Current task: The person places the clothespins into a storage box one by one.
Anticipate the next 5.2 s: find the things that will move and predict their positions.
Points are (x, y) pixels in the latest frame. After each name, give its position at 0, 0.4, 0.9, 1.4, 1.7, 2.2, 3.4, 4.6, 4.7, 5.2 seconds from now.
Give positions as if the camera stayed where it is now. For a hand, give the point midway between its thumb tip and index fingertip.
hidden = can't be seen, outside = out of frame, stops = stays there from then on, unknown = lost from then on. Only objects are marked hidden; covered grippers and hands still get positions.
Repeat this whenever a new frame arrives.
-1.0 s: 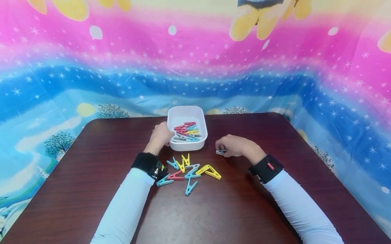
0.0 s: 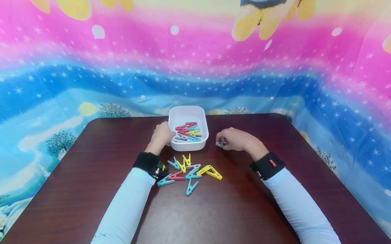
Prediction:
gray clothespin: (221, 144) (211, 120) (189, 108) (186, 112) (191, 120) stops
left hand: (174, 131) (174, 131) (174, 131) (173, 130) (173, 130) (174, 130) (174, 131) (173, 170) (171, 177) (173, 181)
right hand: (222, 146) (212, 122) (190, 109) (189, 114) (189, 113) (198, 106) (207, 126) stops

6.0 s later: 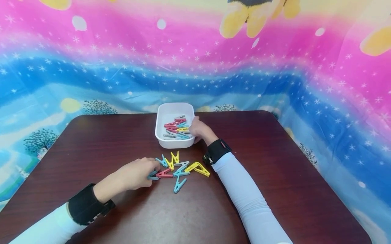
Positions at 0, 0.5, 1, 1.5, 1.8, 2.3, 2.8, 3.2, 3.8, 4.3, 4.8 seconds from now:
light blue clothespin: (153, 176) (146, 167) (160, 130) (166, 111) (167, 110) (169, 116) (171, 120) stops
left hand: (158, 179) (152, 170) (162, 131) (167, 112) (169, 111) (171, 113) (173, 118) (175, 115) (176, 113) (173, 118) (178, 131)

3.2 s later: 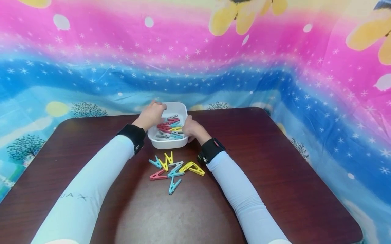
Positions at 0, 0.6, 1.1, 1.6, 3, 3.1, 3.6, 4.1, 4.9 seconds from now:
light blue clothespin: (156, 162) (156, 162) (156, 162) (156, 162) (157, 165) (158, 165) (159, 164) (159, 164) (162, 128)
left hand: (167, 115) (168, 113) (165, 119) (170, 131) (161, 167) (161, 166) (162, 166) (162, 165) (165, 130)

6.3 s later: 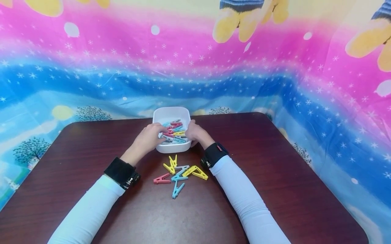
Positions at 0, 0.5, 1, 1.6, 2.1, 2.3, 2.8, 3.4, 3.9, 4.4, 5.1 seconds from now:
red clothespin: (162, 180) (162, 180) (162, 180) (162, 180) (162, 180) (162, 180) (165, 179) (166, 179) (166, 177) (166, 167) (165, 134)
left hand: (168, 136) (167, 134) (168, 137) (168, 170) (168, 178) (168, 180) (168, 182) (167, 182) (166, 181) (169, 170) (170, 136)

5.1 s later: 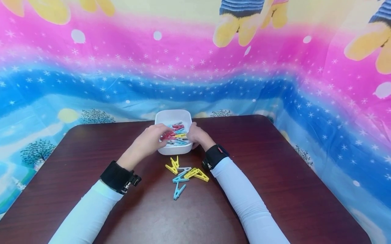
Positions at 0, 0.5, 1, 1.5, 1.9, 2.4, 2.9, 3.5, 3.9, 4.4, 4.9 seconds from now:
left hand: (172, 138) (170, 138) (171, 138) (171, 139) (171, 139) (172, 140) (178, 150) (175, 172) stops

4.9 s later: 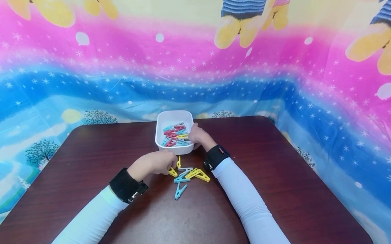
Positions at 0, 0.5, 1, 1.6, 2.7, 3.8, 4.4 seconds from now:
yellow clothespin: (173, 173) (173, 173) (174, 171) (175, 140) stops
left hand: (174, 173) (173, 175) (173, 174) (174, 143) (169, 138) (178, 143) (186, 152)

